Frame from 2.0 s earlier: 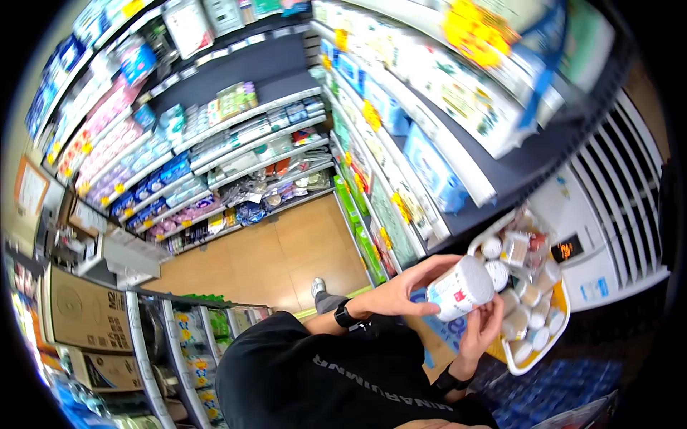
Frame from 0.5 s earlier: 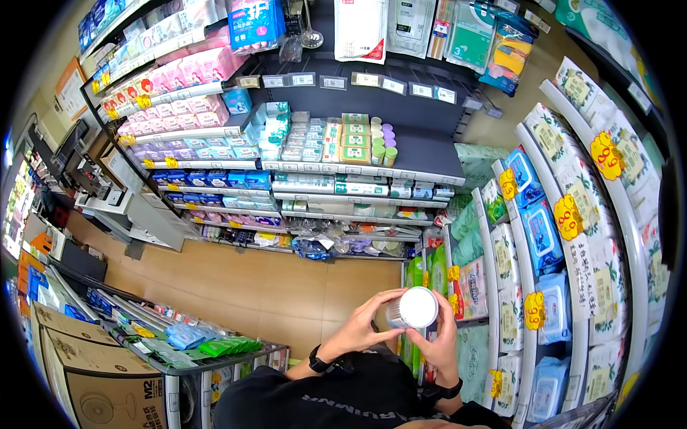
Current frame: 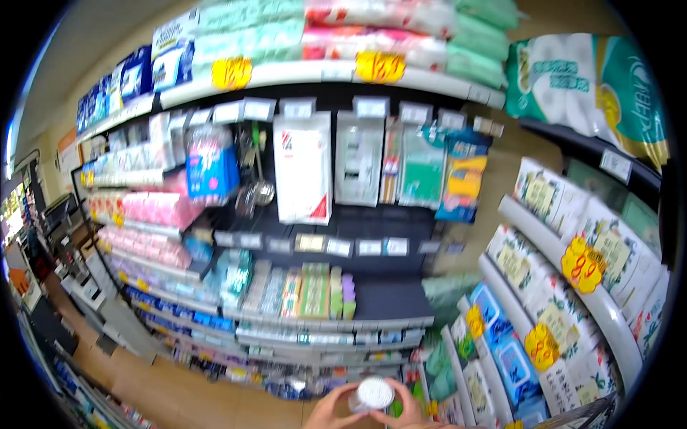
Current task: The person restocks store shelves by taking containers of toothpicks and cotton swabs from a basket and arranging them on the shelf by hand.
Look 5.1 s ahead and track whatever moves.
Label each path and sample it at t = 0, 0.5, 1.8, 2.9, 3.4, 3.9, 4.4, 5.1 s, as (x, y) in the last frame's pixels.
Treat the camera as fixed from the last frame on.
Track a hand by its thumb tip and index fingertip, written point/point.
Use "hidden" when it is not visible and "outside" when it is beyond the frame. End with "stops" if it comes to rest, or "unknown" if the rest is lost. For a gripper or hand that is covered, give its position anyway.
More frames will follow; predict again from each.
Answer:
clear round cotton swab tub: (372, 396) (374, 347) (352, 264) hidden (349, 270) stops
left hand: (364, 415)/(355, 386) (371, 364)/(358, 340) (347, 285)/(342, 277) (341, 297)/(334, 287) (351, 329)/(348, 321) (354, 375)/(353, 363) (356, 399)/(357, 386) outside
right hand: (371, 412)/(392, 377) (373, 362)/(386, 333) (359, 272)/(362, 263) (360, 276)/(362, 268) (366, 307)/(366, 295) (375, 363)/(375, 344) (377, 406)/(378, 386) outside

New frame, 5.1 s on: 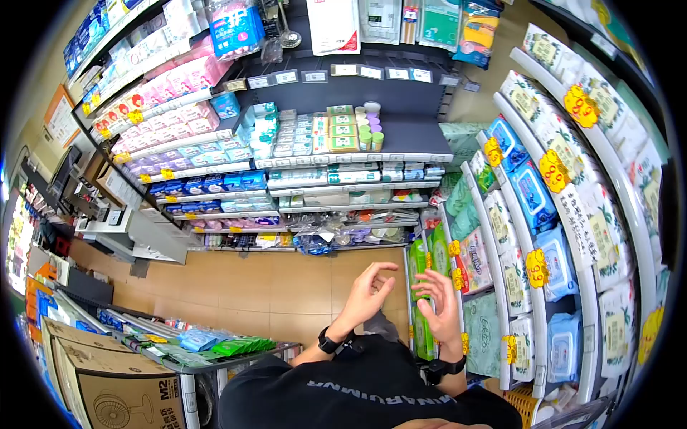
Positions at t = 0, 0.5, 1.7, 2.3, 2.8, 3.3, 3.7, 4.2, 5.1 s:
clear round cotton swab tub: hidden (544, 415) (544, 415) (544, 415) (545, 415) (549, 421) outside outside outside
left hand: (393, 281)/(395, 267) (426, 340)/(432, 330) outside (540, 424)/(552, 406) (539, 420)/(548, 403) (545, 425)/(552, 410) outside/(559, 428) outside outside
right hand: (418, 301)/(427, 270) (442, 365)/(461, 342) outside outside outside/(547, 424) outside outside outside outside

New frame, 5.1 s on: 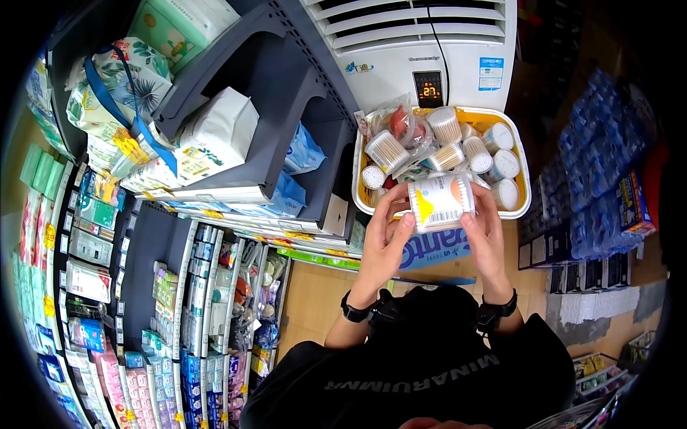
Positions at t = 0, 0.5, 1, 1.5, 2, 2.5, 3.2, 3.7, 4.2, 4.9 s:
clear round cotton swab tub: (440, 203) (439, 201) (437, 201) (438, 207) (439, 206) (429, 201) (441, 207) (440, 208) (423, 213) (339, 255)
left hand: (413, 215)/(404, 184) (410, 213)/(402, 182) (406, 209)/(404, 185) (409, 213)/(407, 190) (409, 211)/(397, 181) (421, 222)/(395, 184) (408, 222)/(403, 208) (411, 221)/(401, 197) (412, 229)/(396, 201) (315, 277)/(301, 254)
right hand: (460, 215)/(463, 185) (459, 213)/(458, 184) (468, 199)/(464, 180) (453, 224)/(462, 189) (453, 228)/(460, 192) (448, 224)/(452, 192) (463, 225)/(470, 185) (467, 227)/(475, 185) (449, 225)/(450, 194) (359, 257)/(354, 234)

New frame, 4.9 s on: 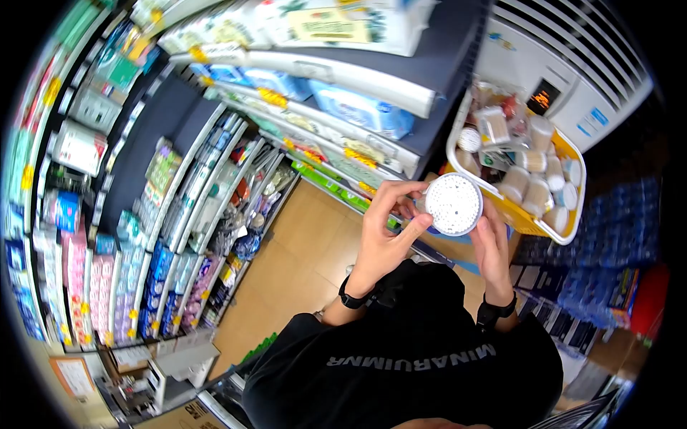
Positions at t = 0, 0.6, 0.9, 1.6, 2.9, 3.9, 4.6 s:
clear round cotton swab tub: (451, 204) (241, 233) (197, 246) (178, 197) (159, 140) hidden (177, 132)
left hand: (431, 218)/(423, 186) (237, 245)/(228, 230) (199, 255)/(194, 244) (175, 208)/(173, 201) (161, 148)/(159, 148) (153, 146)/(155, 147) (98, 163)/(100, 160)
right hand: (480, 216)/(468, 189) (260, 232)/(258, 209) (209, 263)/(204, 220) (191, 208)/(184, 177) (167, 145)/(163, 130) (172, 138)/(172, 130) (174, 139)/(173, 128)

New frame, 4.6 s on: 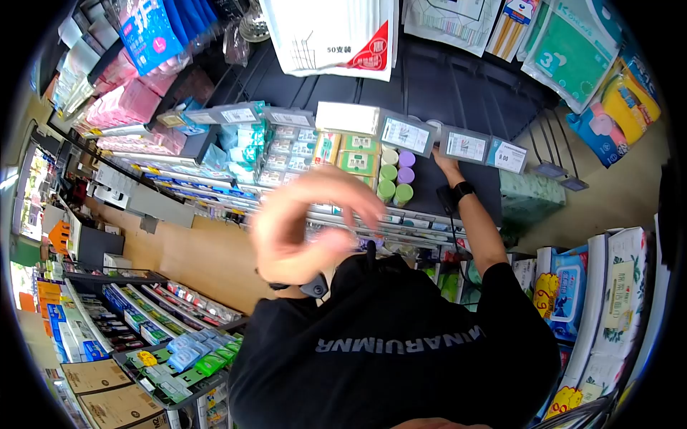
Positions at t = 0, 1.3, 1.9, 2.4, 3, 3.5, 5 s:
left hand: (348, 254)/(361, 201) outside/(318, 388) (400, 407)/(413, 394) outside outside outside outside
right hand: (426, 145)/(439, 129) (447, 306)/(460, 282) (435, 417)/(460, 398) outside outside outside outside

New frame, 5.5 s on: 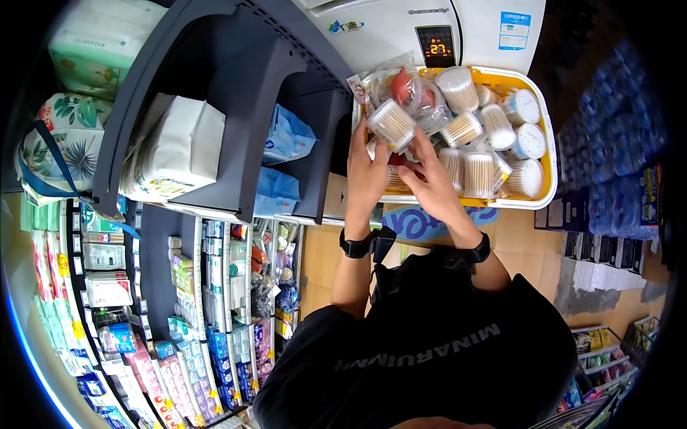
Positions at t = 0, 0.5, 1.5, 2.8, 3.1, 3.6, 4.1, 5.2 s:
clear round cotton swab tub: (392, 125) (416, 134) (416, 192) (429, 197) (435, 199) (438, 196) (453, 198) (429, 193)
left hand: (381, 140)/(365, 122) (389, 159)/(387, 135) (394, 190)/(391, 164) (395, 189)/(395, 168) (420, 207)/(400, 162) (433, 217)/(403, 163) (450, 224)/(421, 182) (389, 185)/(403, 172)
right hand: (399, 170)/(418, 128) (429, 179)/(452, 127) (455, 198)/(440, 189) (469, 192)/(454, 212) (461, 200)/(461, 215) (467, 204)/(469, 190) (491, 186)/(480, 173) (461, 213)/(477, 181)

